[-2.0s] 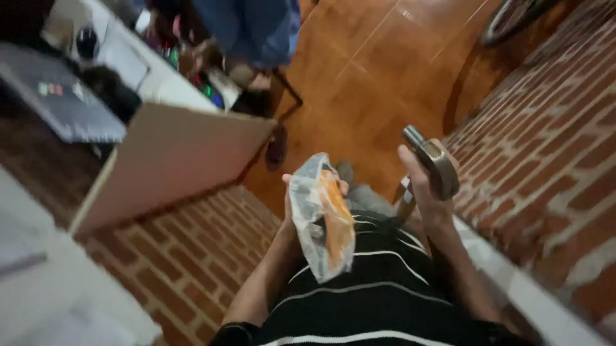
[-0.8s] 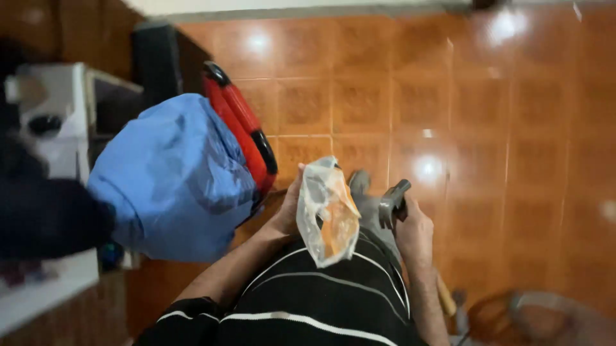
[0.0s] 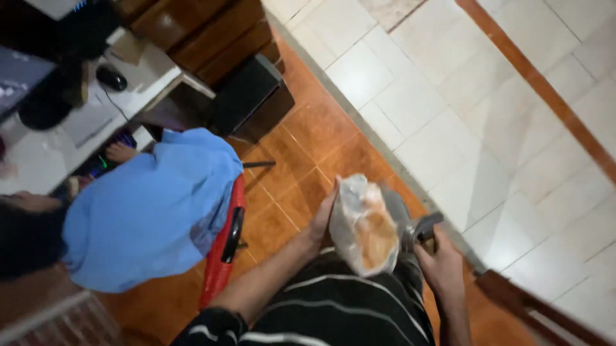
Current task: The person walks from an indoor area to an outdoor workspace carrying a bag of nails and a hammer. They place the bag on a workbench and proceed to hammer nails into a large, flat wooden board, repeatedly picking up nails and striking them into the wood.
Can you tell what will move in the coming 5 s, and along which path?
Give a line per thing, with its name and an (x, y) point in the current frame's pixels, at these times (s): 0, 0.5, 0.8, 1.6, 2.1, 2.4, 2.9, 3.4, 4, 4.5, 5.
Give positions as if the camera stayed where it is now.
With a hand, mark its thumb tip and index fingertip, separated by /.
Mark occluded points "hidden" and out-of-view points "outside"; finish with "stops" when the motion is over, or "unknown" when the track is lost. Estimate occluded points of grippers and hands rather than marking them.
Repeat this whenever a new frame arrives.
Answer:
claw hammer with wooden handle: (424, 235) outside outside outside outside outside outside outside outside outside outside
clear and orange plastic bag of nails: (364, 226) (388, 3) outside outside outside outside outside outside outside outside outside
left hand: (336, 177)/(367, 184) outside outside outside outside outside outside outside outside outside outside
right hand: (414, 241)/(428, 226) outside outside outside outside outside outside outside outside outside outside

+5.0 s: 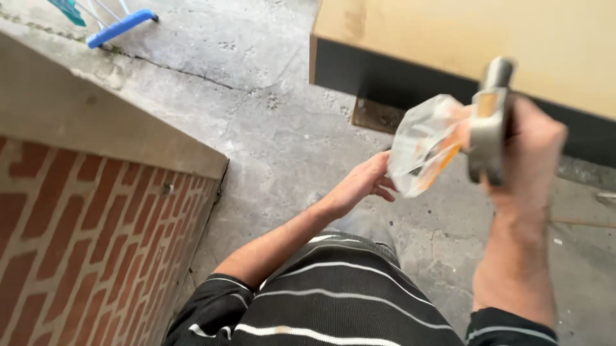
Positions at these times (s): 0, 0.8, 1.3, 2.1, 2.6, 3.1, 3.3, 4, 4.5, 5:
claw hammer with wooden handle: (493, 130) outside (431, 25) (357, 56) outside (326, 10) outside (286, 2) outside outside
clear and orange plastic bag of nails: (426, 144) outside outside stops
left hand: (381, 155)/(405, 156) outside outside outside outside outside outside outside outside outside
right hand: (461, 114)/(481, 112) outside (430, 10)/(437, 15) (366, 39)/(376, 50) outside/(352, 0) (348, 5)/(353, 18) outside (327, 9)/(336, 18) outside outside

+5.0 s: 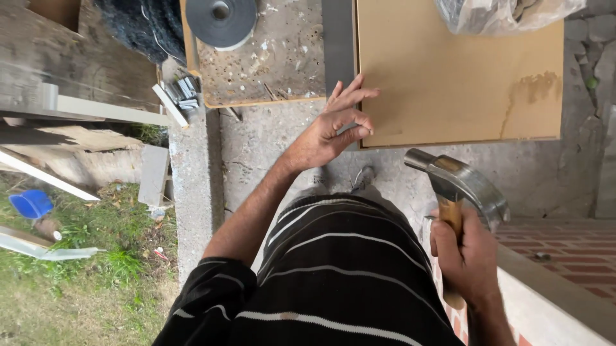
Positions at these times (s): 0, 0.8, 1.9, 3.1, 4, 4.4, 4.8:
claw hammer with wooden handle: (450, 207) (440, 169) (427, 164) (566, 138) (567, 140) (506, 201) (423, 204)
left hand: (367, 136)/(369, 136) (370, 141)/(371, 138) (371, 142)/(370, 139) (343, 170)/(379, 108) (355, 166)/(379, 110) (356, 168)/(379, 112) (356, 154)/(375, 111)
right hand: (441, 225)/(440, 216) (436, 198)/(442, 159) (432, 193)/(434, 151) (548, 120)/(554, 113) (554, 133)/(557, 121) (489, 203)/(486, 194) (421, 215)/(430, 210)

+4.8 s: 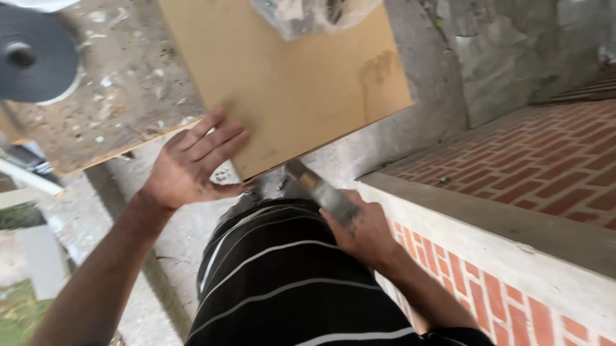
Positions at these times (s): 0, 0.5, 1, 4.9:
claw hammer with wooden handle: (329, 202) (356, 206) (377, 170) hidden
left hand: (246, 183)/(244, 138) (254, 182)/(246, 135) (255, 182)/(249, 140) (275, 187)/(237, 128)
right hand: (330, 213)/(338, 204) (335, 194)/(343, 194) (354, 144)/(357, 144) unknown

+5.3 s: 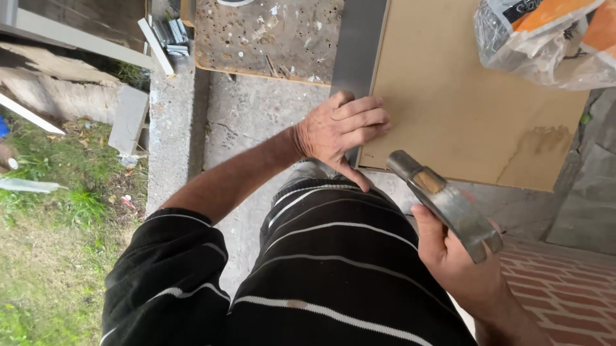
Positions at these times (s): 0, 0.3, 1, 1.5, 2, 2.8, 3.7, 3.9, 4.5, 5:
claw hammer with wooden handle: (448, 211) (450, 196) (464, 218) (412, 194) (458, 232) outside outside outside outside outside
left hand: (363, 191)/(385, 123) (362, 192)/(385, 125) (361, 188)/(383, 123) (364, 188)/(383, 124) (355, 195)/(373, 106) (516, 24)/(519, 16) (501, 45)/(506, 36) (507, 38)/(508, 33) (488, 48)/(486, 42) (507, 56)/(501, 53)
right hand: (418, 208)/(428, 203) (421, 191)/(429, 198) (428, 202)/(427, 204) (398, 194)/(398, 201) (437, 227)/(438, 233) outside outside outside outside outside

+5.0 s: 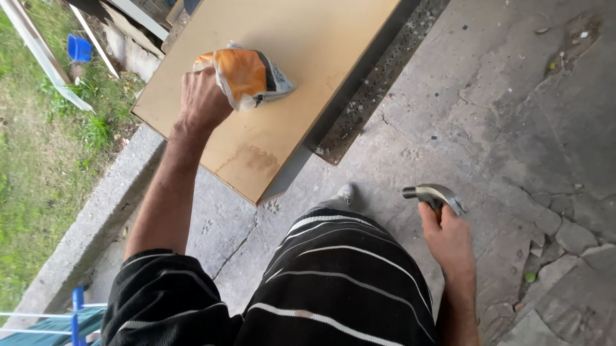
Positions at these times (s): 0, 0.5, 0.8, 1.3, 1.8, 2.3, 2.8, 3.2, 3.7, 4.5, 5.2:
claw hammer with wooden handle: (436, 205) (424, 180) (427, 163) (486, 119) outside outside outside outside outside outside outside
small metal nail: hidden (212, 82) (197, 73) hidden hidden hidden hidden hidden hidden hidden hidden
left hand: (236, 85)/(230, 80) (206, 84)/(203, 81) (198, 83)/(194, 76) outside outside outside outside outside outside outside unknown
right hand: (424, 208)/(435, 214) (409, 181)/(425, 189) (415, 170)/(427, 175) (476, 123)/(486, 131) (605, 81)/(614, 97) outside outside outside outside outside outside

